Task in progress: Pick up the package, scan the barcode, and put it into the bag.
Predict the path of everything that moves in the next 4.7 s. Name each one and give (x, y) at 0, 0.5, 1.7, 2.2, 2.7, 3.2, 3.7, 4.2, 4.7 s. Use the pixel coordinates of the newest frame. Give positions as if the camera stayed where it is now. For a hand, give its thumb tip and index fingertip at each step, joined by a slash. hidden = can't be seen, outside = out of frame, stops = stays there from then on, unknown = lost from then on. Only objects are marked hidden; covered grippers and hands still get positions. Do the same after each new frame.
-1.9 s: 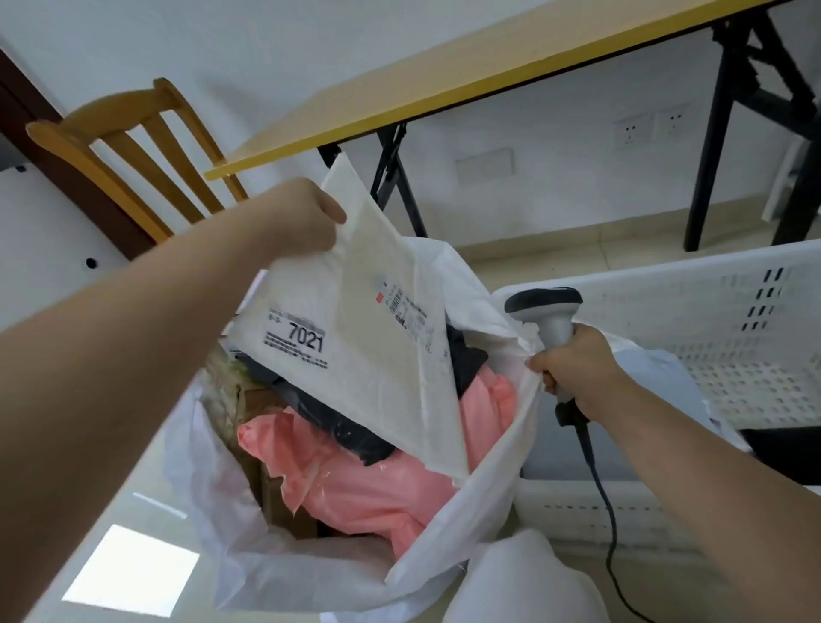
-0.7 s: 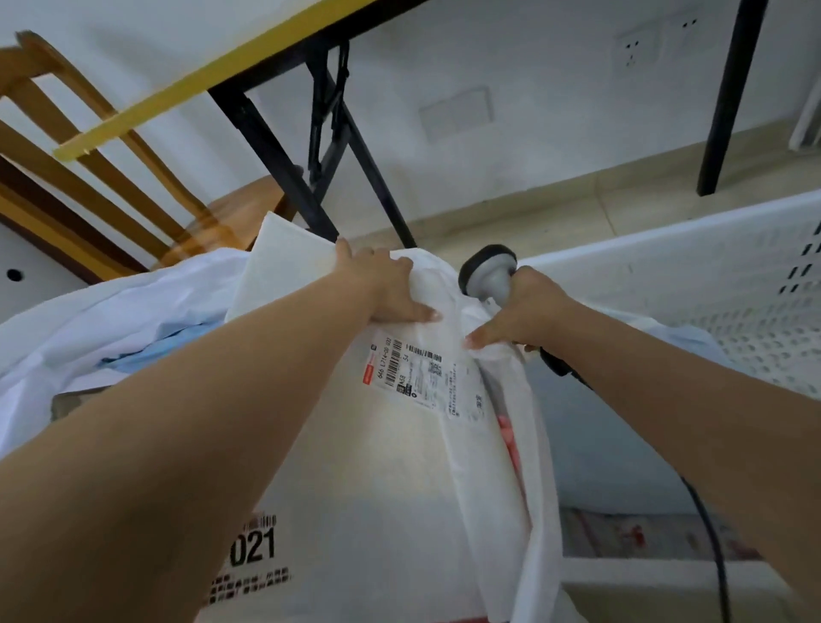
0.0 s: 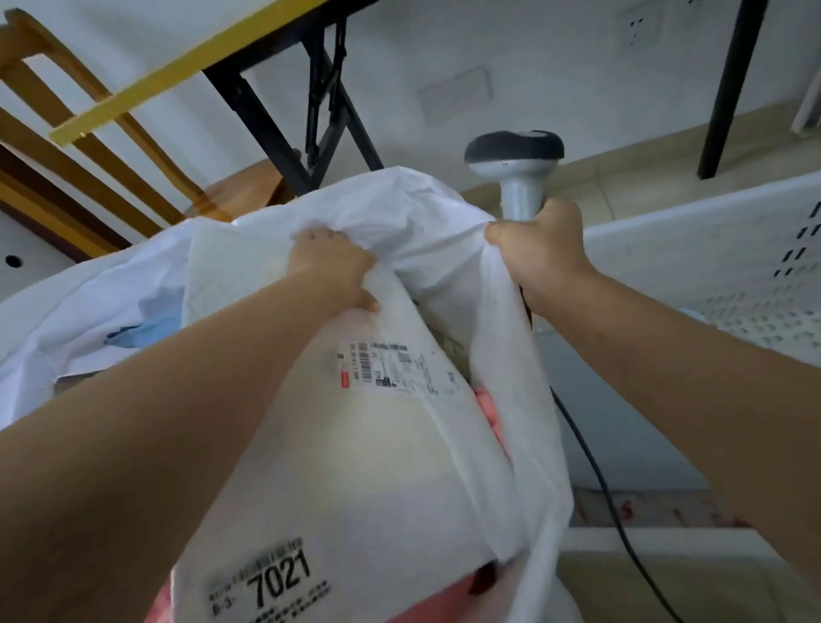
gray corded barcode scanner: (520, 193) (633, 230) (789, 368) outside outside outside outside outside outside
large white envelope marked 7021: (340, 430) (333, 406) stops
pale blue-gray poly mailer: (622, 411) (622, 411) (619, 393) (674, 342) (697, 289) (670, 232) (654, 253) (647, 258) (643, 259)
large white woven sack: (295, 411) (382, 395) stops
left hand: (382, 304)/(372, 254) (423, 243)/(415, 238) (637, 474)/(634, 403) (650, 337)/(642, 329) (709, 318)/(674, 304) (667, 260)/(662, 266) (646, 255)/(648, 274) (639, 257)/(635, 278) (639, 261)/(640, 275)
right hand: (489, 231)/(509, 216) (571, 246)/(591, 260) (746, 366)/(756, 373) outside outside outside outside outside outside

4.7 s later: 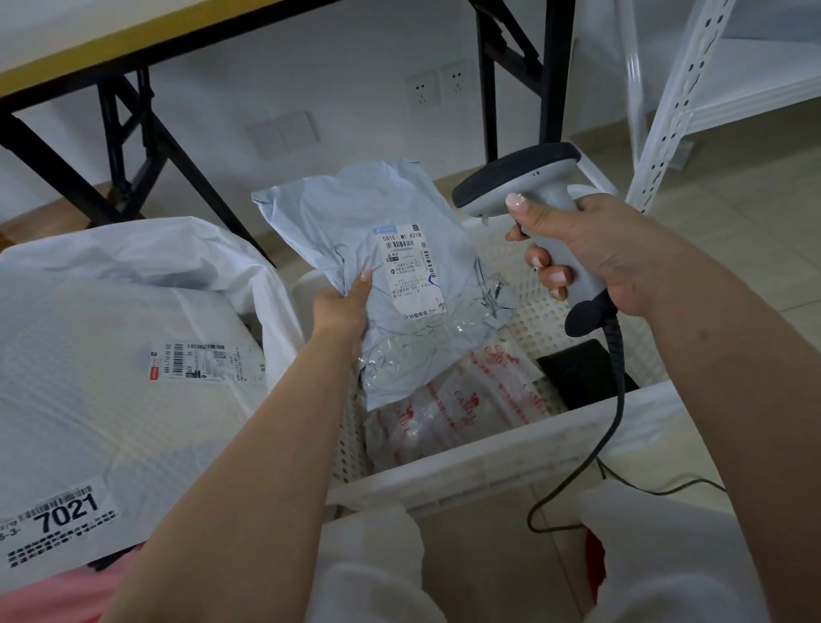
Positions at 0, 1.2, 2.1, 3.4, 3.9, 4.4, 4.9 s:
gray corded barcode scanner: (546, 209) (339, 280) (500, 284) (540, 316) (618, 273) (601, 285) (601, 286)
pale blue-gray poly mailer: (391, 270) (143, 389) (109, 391) stops
translucent package with red CAMEL print: (455, 409) (455, 409) (455, 409) (485, 424) (476, 318) (433, 325) (467, 294)
left hand: (371, 271)/(371, 281) (56, 358)/outside (349, 280)/(347, 264) (455, 408)/(450, 393) (435, 320)/(446, 305) (418, 311)/(399, 298) (406, 291)/(404, 288)
right hand: (504, 191)/(508, 232) (281, 271)/(314, 302) (458, 287)/(474, 304) (516, 316)/(524, 328) (575, 278)/(582, 288) (556, 281)/(561, 301) (547, 286)/(554, 301)

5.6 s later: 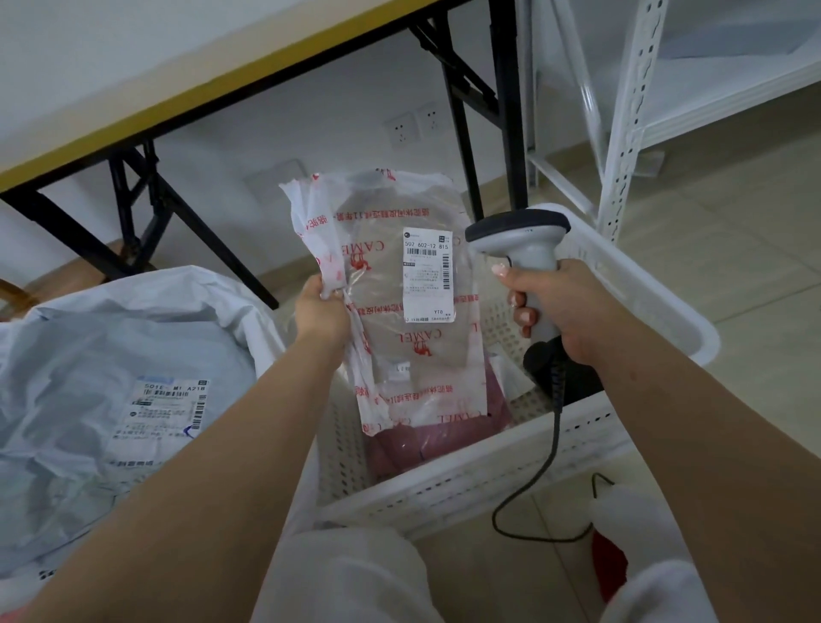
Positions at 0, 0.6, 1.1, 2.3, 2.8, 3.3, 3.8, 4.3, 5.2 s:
gray corded barcode scanner: (532, 263) (533, 252) (530, 251) (314, 312) (299, 375) (265, 343) (370, 336) (492, 321) (493, 335)
translucent package with red CAMEL print: (398, 298) (388, 300) (382, 297) (4, 459) (138, 415) (197, 402) stops
dusty pink poly mailer: (436, 439) (436, 439) (436, 439) (436, 439) (436, 439) (436, 439) (436, 439) (436, 439) (446, 418)
large white woven sack: (135, 424) (135, 424) (135, 424) (135, 424) (67, 550) (53, 540) (152, 433) stops
left hand: (332, 292)/(345, 278) (322, 288)/(333, 276) (316, 290)/(329, 278) outside (33, 349)/outside (219, 418)/(188, 360) (232, 311)/(220, 284) (418, 371)/(399, 351) (457, 385)/(437, 374)
right hand: (492, 268)/(507, 282) (491, 258)/(508, 272) (489, 258)/(504, 270) (265, 319)/(289, 332) (268, 415)/(299, 404) (236, 386)/(255, 370) (337, 361)/(354, 360) (454, 330)/(475, 339) (470, 342)/(476, 352)

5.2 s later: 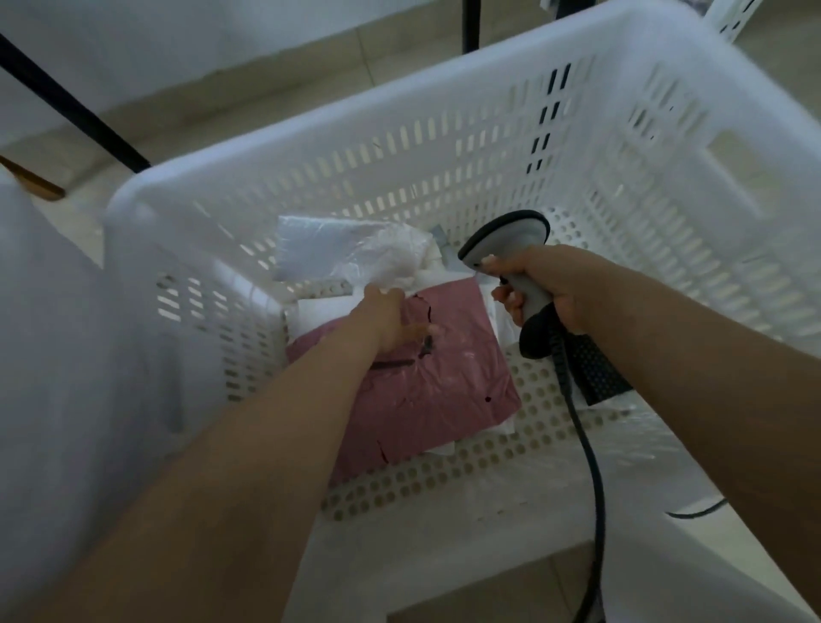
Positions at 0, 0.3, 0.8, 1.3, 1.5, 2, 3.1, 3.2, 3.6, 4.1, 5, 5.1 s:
gray corded barcode scanner: (516, 257) (542, 285) (525, 274) (621, 249) (737, 247) outside (818, 98) outside hidden hidden hidden hidden
dusty pink poly mailer: (417, 375) (421, 370) (422, 390) (376, 307) (404, 271) (333, 179) (247, 103) (214, 97) (206, 99) (202, 77) (197, 18) outside
left hand: (438, 328)/(403, 302) (428, 366)/(397, 300) (430, 365)/(389, 329) (347, 323)/(354, 267) (317, 304)/(128, 108) (219, 246)/(223, 220) (191, 249)/outside (215, 265)/(79, 43) (214, 281)/(139, 176) (208, 261)/(128, 170) (186, 272)/(118, 124) unknown
right hand: (475, 267)/(479, 281) (501, 291)/(495, 301) (489, 281)/(486, 292) (539, 273)/(553, 295) (570, 284)/(597, 323) (642, 57)/(613, 189) (590, 14)/(579, 190) outside/(591, 186) unknown

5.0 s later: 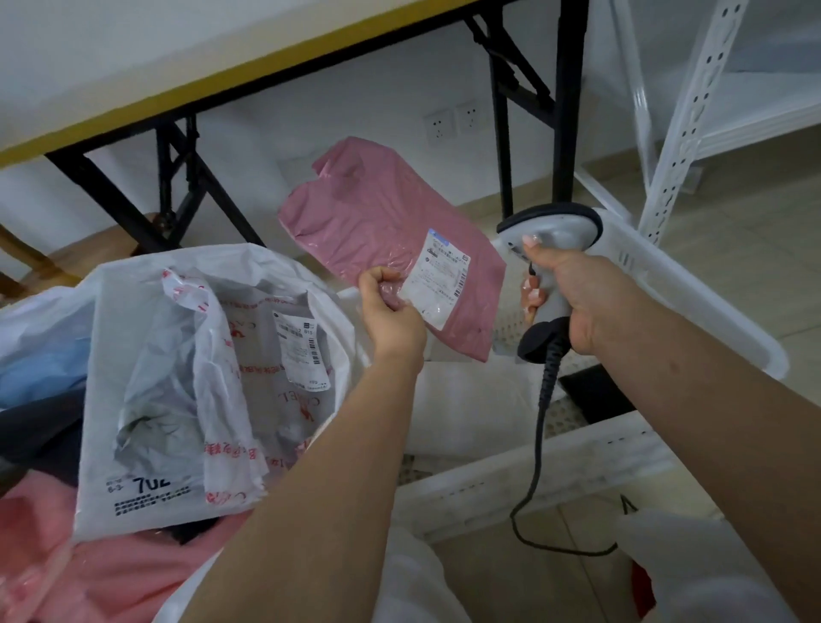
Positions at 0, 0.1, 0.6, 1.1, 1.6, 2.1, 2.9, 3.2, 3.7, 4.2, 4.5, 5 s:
gray corded barcode scanner: (554, 253) (557, 248) (413, 233) (434, 306) (324, 312) (311, 293) (533, 316) (523, 335) (519, 354) (521, 341) (511, 308) (565, 253)
dusty pink poly mailer: (398, 244) (392, 234) (12, 289) (219, 393) (161, 379) (200, 362) (282, 357) stops
white bubble mailer: (472, 409) (472, 409) (472, 409) (472, 409) (472, 409) (472, 409) (472, 409) (472, 409) (469, 409) (468, 364) (453, 312) (466, 276)
large white woven sack: (180, 424) (180, 424) (180, 424) (180, 424) (136, 491) (72, 488) (148, 459) stops
left hand: (398, 317)/(401, 277) (401, 312)/(401, 260) outside (192, 336)/(182, 294) (146, 313)/(104, 251) (248, 369)/(205, 308) (449, 328)/(425, 315) (450, 381)/(426, 392) (442, 413)/(417, 440) (463, 365)/(452, 377) (454, 308)/(438, 318) (415, 253)/(381, 262)
right hand: (514, 239)/(519, 270) (516, 235)/(516, 264) (360, 215)/(373, 249) (378, 327)/(397, 329) (313, 355)/(324, 342) (285, 336)/(301, 324) (498, 323)/(509, 333) (497, 338)/(502, 346) (493, 354)/(498, 367) (491, 350)/(502, 357) (475, 337)/(502, 336) (503, 285)/(520, 288)

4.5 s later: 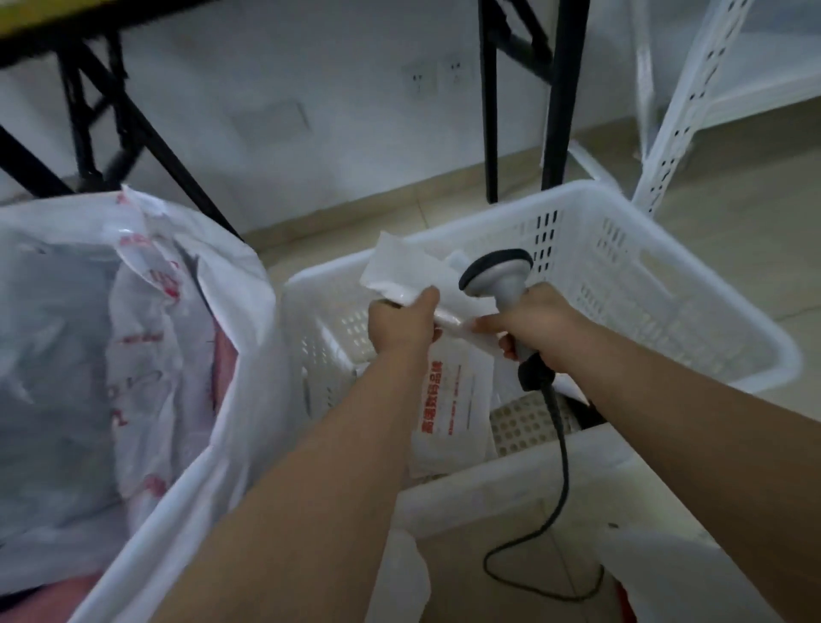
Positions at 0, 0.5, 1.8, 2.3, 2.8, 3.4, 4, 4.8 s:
gray corded barcode scanner: (507, 290) (596, 225) (564, 233) (581, 231) (589, 227) (568, 159) hidden outside
white bubble mailer: (436, 293) (456, 253) (435, 279) (433, 309) (428, 310) (379, 159) outside outside
left hand: (437, 288)/(418, 299) (388, 219)/(344, 230) (357, 289)/(373, 271) (359, 289)/(376, 271) (358, 291)/(376, 270) (265, 199)/(275, 153) outside outside
right hand: (462, 326)/(494, 324) (508, 267)/(529, 270) (505, 241)/(518, 273) (521, 244)/(538, 273) (529, 235)/(557, 270) (449, 148)/(478, 205) unknown

